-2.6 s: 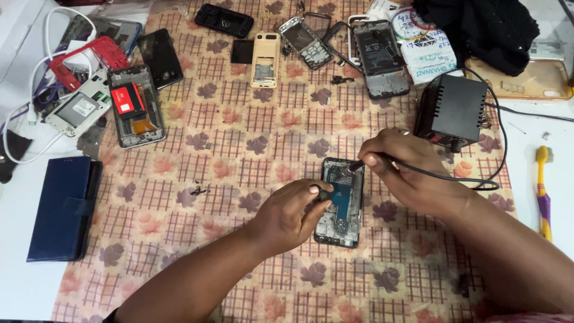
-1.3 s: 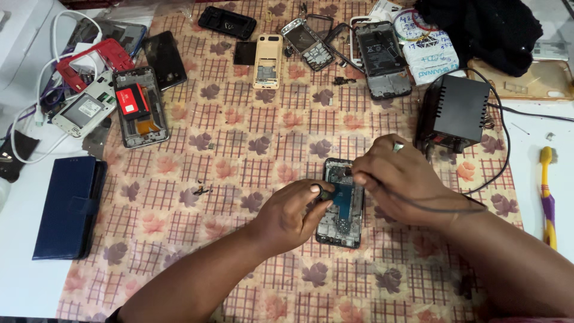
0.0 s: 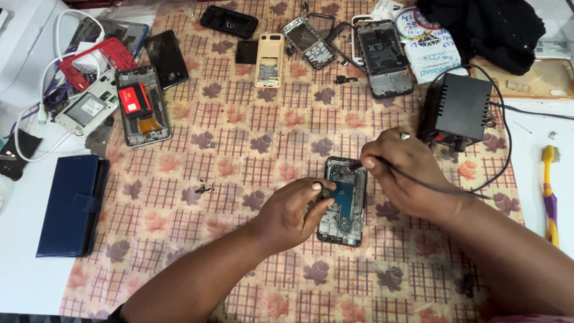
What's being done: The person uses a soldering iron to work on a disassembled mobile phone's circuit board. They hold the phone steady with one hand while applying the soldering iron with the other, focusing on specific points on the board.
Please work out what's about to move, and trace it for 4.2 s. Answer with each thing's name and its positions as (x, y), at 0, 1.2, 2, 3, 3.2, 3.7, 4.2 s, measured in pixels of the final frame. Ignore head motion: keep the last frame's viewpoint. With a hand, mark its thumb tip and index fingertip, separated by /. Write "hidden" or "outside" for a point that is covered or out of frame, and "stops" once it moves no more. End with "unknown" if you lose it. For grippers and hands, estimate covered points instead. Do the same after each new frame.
black corded soldering iron: (361, 163) (369, 151) (367, 158) (368, 156) (364, 163) (364, 163) (371, 154)
right hand: (362, 162)/(364, 158) (378, 136)/(374, 138) (371, 146)/(366, 146) (374, 144)/(373, 142) (367, 154)/(370, 153) (364, 154)/(367, 157) (378, 138)/(376, 137)

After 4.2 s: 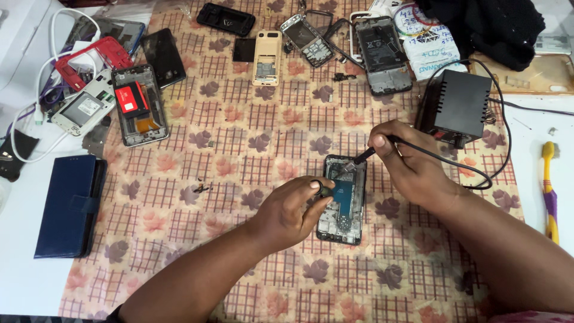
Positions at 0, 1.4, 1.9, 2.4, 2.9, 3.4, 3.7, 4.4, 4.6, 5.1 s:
black corded soldering iron: (369, 153) (368, 156) (366, 159) (350, 191) (367, 158) (365, 161) (362, 166) (372, 154) stops
right hand: (376, 137)/(374, 136) (371, 147)/(370, 144) (368, 149)/(370, 149) (349, 197)/(357, 191) (370, 149)/(374, 149) (366, 151)/(370, 150) (363, 159)/(367, 157) (378, 138)/(376, 141) (376, 142)/(376, 139) (373, 143)/(373, 142)

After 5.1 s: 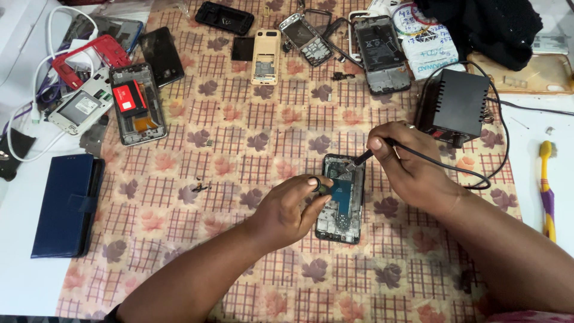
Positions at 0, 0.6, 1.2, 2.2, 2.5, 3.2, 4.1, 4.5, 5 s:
black corded soldering iron: (368, 154) (353, 180) (376, 147) (362, 164) (350, 187) (373, 152) (364, 166) stops
right hand: (372, 141)/(373, 140) (347, 177)/(356, 179) (387, 129)/(383, 134) (363, 153)/(368, 156) (349, 189)/(354, 184) (379, 135)/(379, 133) (362, 156)/(367, 155) (364, 158)/(369, 156) (365, 164)/(366, 162)

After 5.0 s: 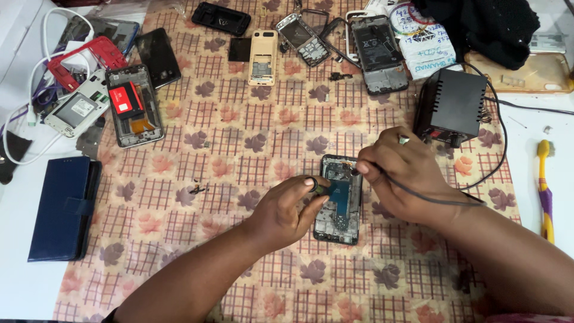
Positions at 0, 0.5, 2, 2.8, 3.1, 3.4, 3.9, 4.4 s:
black corded soldering iron: (361, 168) (352, 183) (359, 171) (371, 154) (367, 161) (355, 179) (377, 147) (371, 157)
right hand: (362, 165)/(364, 163) (349, 174)/(357, 181) (357, 168)/(361, 167) (376, 135)/(377, 136) (367, 146)/(372, 146) (355, 173)/(360, 178) (387, 125)/(385, 131) (372, 143)/(375, 141)

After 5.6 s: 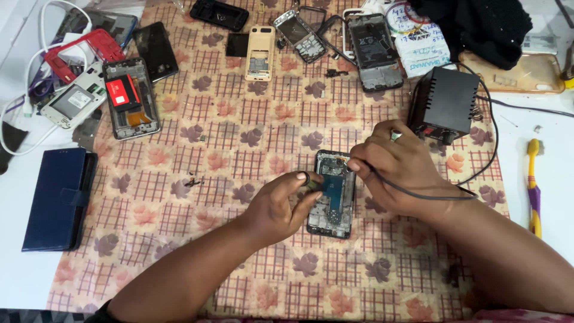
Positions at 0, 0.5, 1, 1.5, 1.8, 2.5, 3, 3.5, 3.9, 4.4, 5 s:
black corded soldering iron: (354, 165) (354, 166) (360, 164) (360, 163) (359, 164) (357, 164) (358, 163) (357, 164) (358, 164) (352, 171) (365, 150)
small black and green screwdriver: (313, 184) (304, 180) (302, 176) (300, 174) (298, 169) (302, 174) (308, 176) stops
left hand: (319, 196)/(306, 177) (310, 195)/(291, 171) (312, 195)/(289, 167) (310, 193)/(287, 164) (308, 186)/(282, 161) (312, 191)/(291, 165) (316, 191)/(298, 164) (318, 195)/(302, 175) (317, 195)/(299, 176) (317, 194)/(300, 178) (317, 192)/(298, 169)
right hand: (349, 161)/(352, 158) (349, 162)/(355, 161) (355, 161)/(358, 160) (356, 159)/(360, 156) (358, 160)/(361, 156) (356, 156)/(361, 155) (358, 156)/(361, 152) (355, 156)/(361, 153) (355, 155)/(360, 152) (350, 165)/(354, 166) (369, 130)/(371, 130)

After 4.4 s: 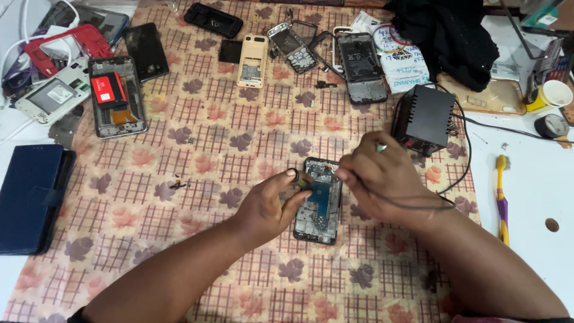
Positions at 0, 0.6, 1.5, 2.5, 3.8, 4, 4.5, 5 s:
black corded soldering iron: (343, 174) (354, 156) (347, 165) (346, 164) (353, 160) (350, 161) stops
right hand: (341, 169)/(345, 169) (360, 137)/(360, 137) (347, 153)/(351, 153) (345, 153)/(350, 152) (356, 144)/(358, 144) (354, 147)/(357, 147) (352, 149)/(354, 146) (352, 151)/(355, 152)

